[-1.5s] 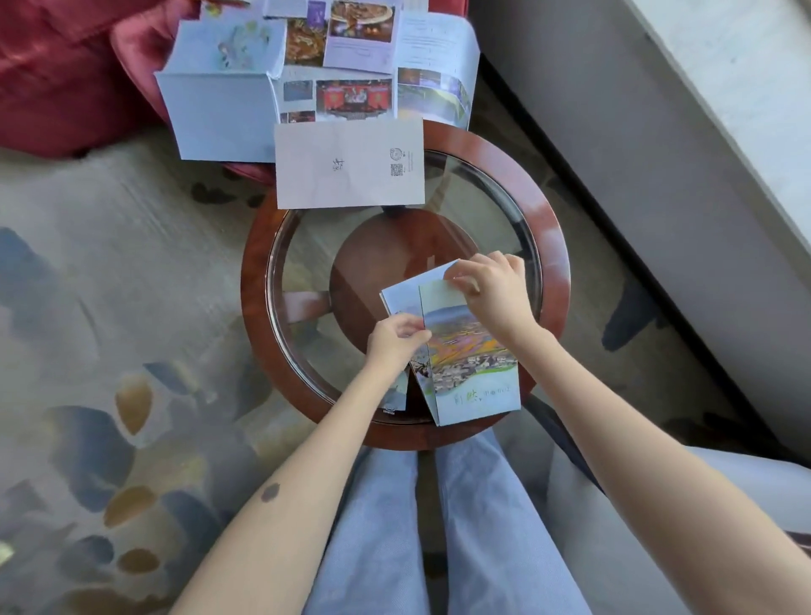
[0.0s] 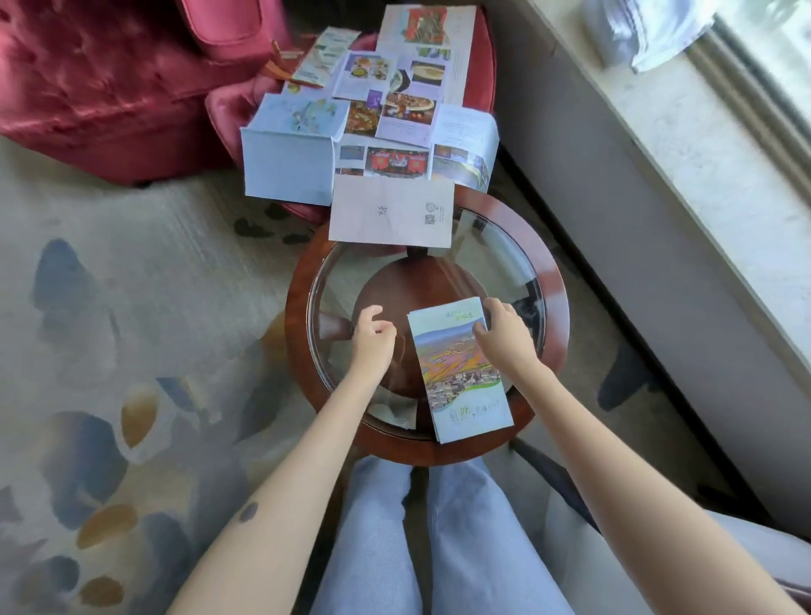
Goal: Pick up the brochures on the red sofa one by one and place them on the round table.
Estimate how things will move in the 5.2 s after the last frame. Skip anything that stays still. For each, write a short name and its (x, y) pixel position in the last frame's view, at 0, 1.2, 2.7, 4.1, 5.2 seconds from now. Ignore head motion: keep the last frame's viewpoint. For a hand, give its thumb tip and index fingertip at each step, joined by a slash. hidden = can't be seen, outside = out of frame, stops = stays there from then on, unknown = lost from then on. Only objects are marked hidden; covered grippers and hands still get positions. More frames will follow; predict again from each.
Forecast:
light blue watercolor brochure: (295, 137) (295, 137) (299, 131) (293, 72) (314, 259)
left hand: (386, 324)/(381, 307) (84, 181)/(97, 179) (267, 137)/(276, 134) (220, 6)/(233, 26) (336, 209)/(336, 212)
right hand: (479, 322)/(483, 303) (249, 225)/(270, 208) (325, 151)/(337, 158) (330, 105)/(314, 128) (328, 275)/(330, 283)

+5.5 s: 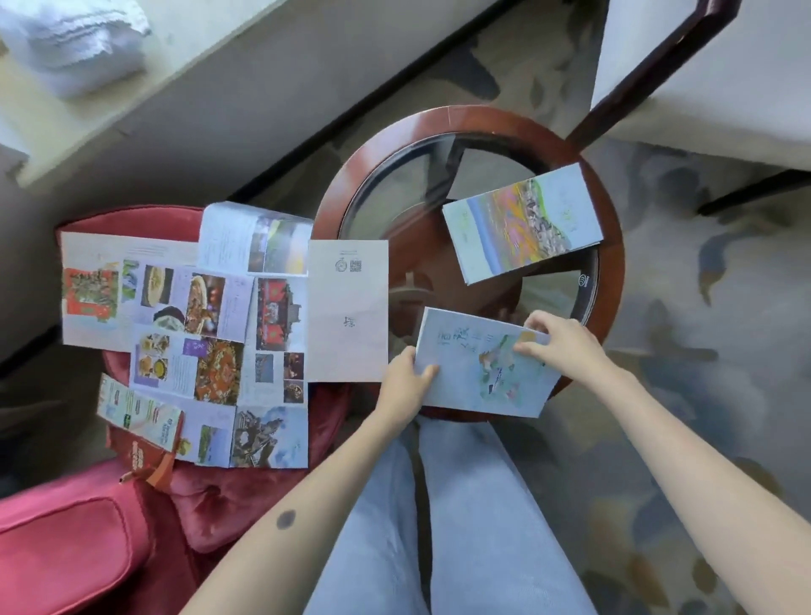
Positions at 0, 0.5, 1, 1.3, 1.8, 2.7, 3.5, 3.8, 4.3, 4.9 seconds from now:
light blue watercolor brochure: (488, 363) (503, 357) (502, 349) (502, 352) (501, 330) stops
red brochure with white lettering: (139, 429) (139, 429) (139, 429) (139, 429) (139, 429) (141, 429) (219, 417) (220, 424) (185, 388) (291, 340)
left hand: (433, 362)/(425, 363) (436, 365)/(431, 368) (466, 417)/(466, 366) (452, 406)/(448, 348) (403, 339)/(404, 331) (174, 458)/(153, 458) (275, 445)/(224, 422) (272, 449)/(236, 423) (147, 445)/(83, 432) (242, 383)/(257, 348)
right hand: (511, 343)/(527, 340) (522, 323)/(530, 310) (490, 395)/(501, 344) (488, 380)/(510, 326) (440, 331)/(428, 327) (241, 385)/(237, 389) (216, 411)/(215, 396) (225, 421)/(222, 420) (165, 397)/(139, 398) (296, 307)/(276, 321)

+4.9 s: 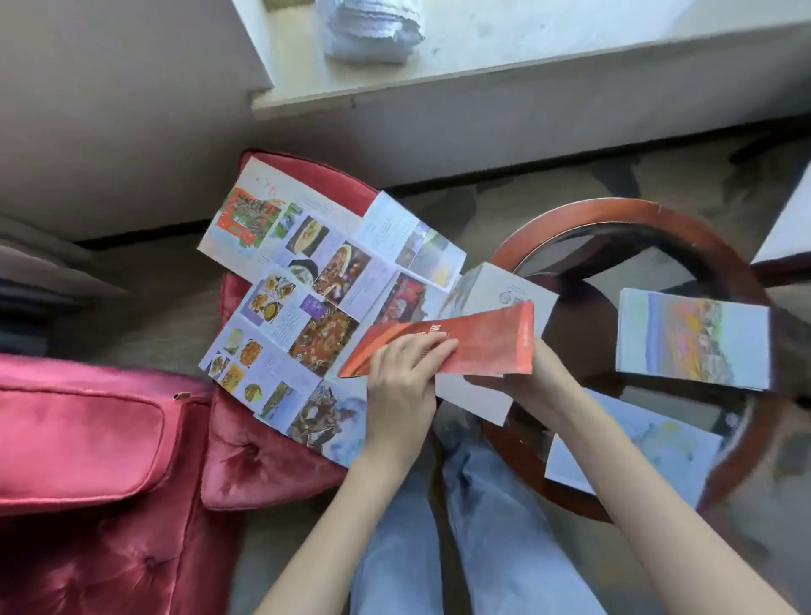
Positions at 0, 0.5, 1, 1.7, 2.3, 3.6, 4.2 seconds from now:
red brochure with white lettering: (450, 345) (593, 386) (642, 474) (622, 463) (633, 464) stops
purple food brochure with crab cover: (294, 311) (294, 311) (294, 311) (294, 311) (294, 311) (294, 311) (296, 331)
left hand: (425, 367)/(451, 340) (563, 423)/(562, 358) (574, 433)/(558, 420) (561, 429)/(552, 423) (450, 361)/(454, 353) (336, 377)/(305, 344) (345, 398)/(330, 370)
right hand: (491, 318)/(461, 322) (641, 390)/(635, 365) (690, 483)/(681, 461) (674, 457)/(694, 454) (543, 351)/(550, 326) (371, 309)/(371, 292) (342, 312)/(342, 319)

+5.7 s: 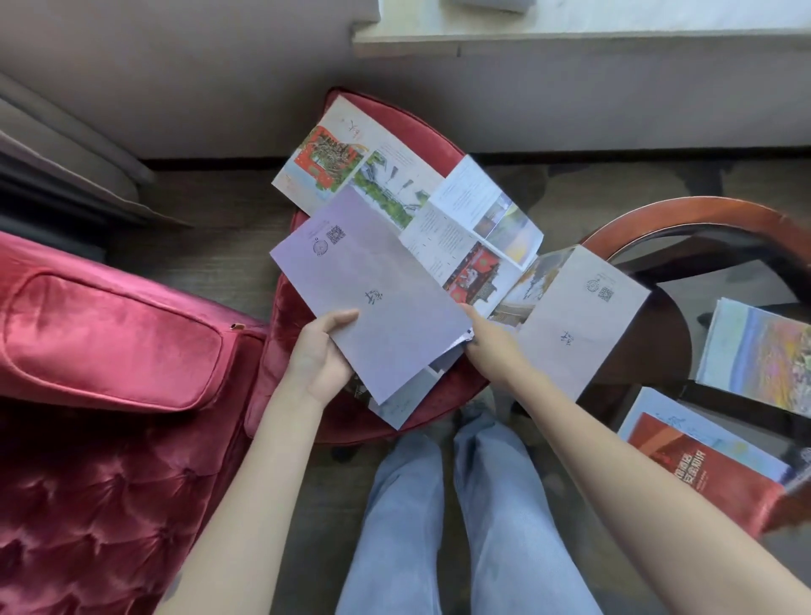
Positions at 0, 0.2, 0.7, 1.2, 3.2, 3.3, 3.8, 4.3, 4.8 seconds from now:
purple food brochure with crab cover: (370, 292) (371, 286) (384, 322) (399, 357) (408, 388) (396, 387) (380, 371) (425, 347) (437, 314)
left hand: (361, 315)/(367, 294) (362, 305)/(367, 284) (379, 315)/(318, 283) (371, 314)/(388, 269) unknown
right hand: (472, 343)/(457, 304) (466, 345)/(439, 316) (430, 363)/(413, 340) (429, 364)/(402, 352) (390, 339)/(411, 278) (373, 353)/(408, 284) (337, 373)/(408, 294) (461, 331)/(434, 311) (458, 333)/(465, 312)

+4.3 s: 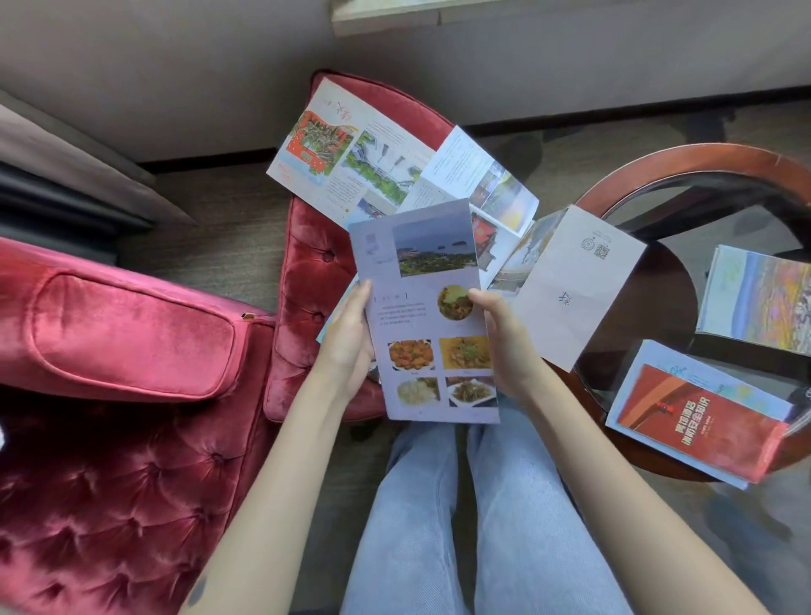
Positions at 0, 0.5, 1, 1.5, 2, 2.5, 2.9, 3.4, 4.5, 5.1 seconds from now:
purple food brochure with crab cover: (424, 314) (432, 280) (416, 262) (367, 241) (373, 263) (389, 296) (415, 318) (426, 340) (413, 342) (405, 340)
left hand: (372, 282)/(393, 271) (384, 271)/(373, 239) (371, 268)/(372, 220) (342, 261)/(341, 231) (352, 271)/(352, 242) (381, 296)/(317, 238) (387, 315)/(361, 263) (393, 334)/(392, 315) (377, 319)/(386, 308) (380, 306)/(392, 298)
right hand: (454, 293)/(428, 277) (454, 297)/(458, 275) (484, 293)/(479, 280) (473, 333)/(433, 282) (408, 316)/(398, 258) (379, 330)/(398, 252) (405, 276)/(408, 224) (392, 254)/(379, 213) (410, 250)/(417, 203) (382, 244)/(382, 194)

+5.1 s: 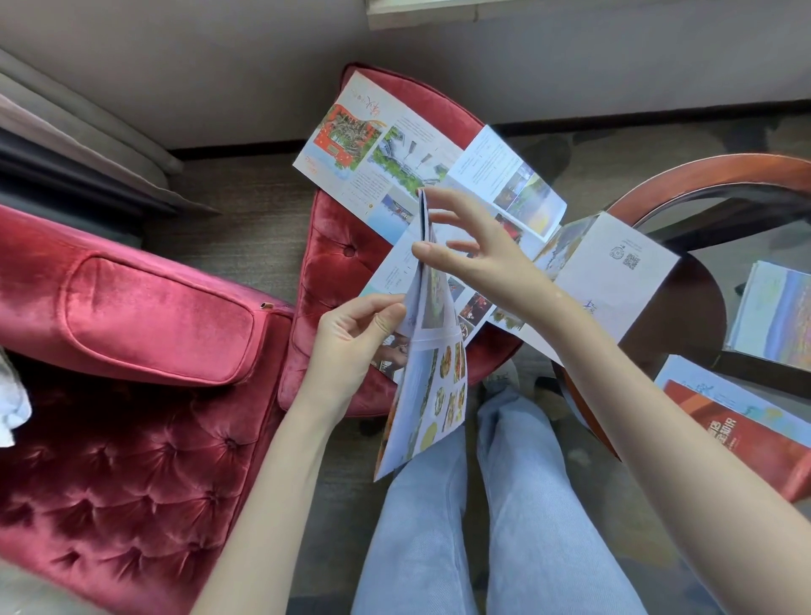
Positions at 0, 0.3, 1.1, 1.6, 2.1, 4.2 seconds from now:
purple food brochure with crab cover: (428, 342) (439, 306) (397, 246) (370, 288) (423, 337) (466, 386)
left hand: (405, 307)/(417, 299) (354, 285)/(363, 281) (314, 253)/(320, 244) (251, 183)/(241, 171) (406, 294)/(416, 270) (414, 276)/(427, 264)
right hand: (411, 244)/(413, 193) (447, 251)/(425, 221) (451, 253)/(433, 242) (451, 295)/(444, 266) (452, 318)/(455, 302) (457, 289)/(458, 284)

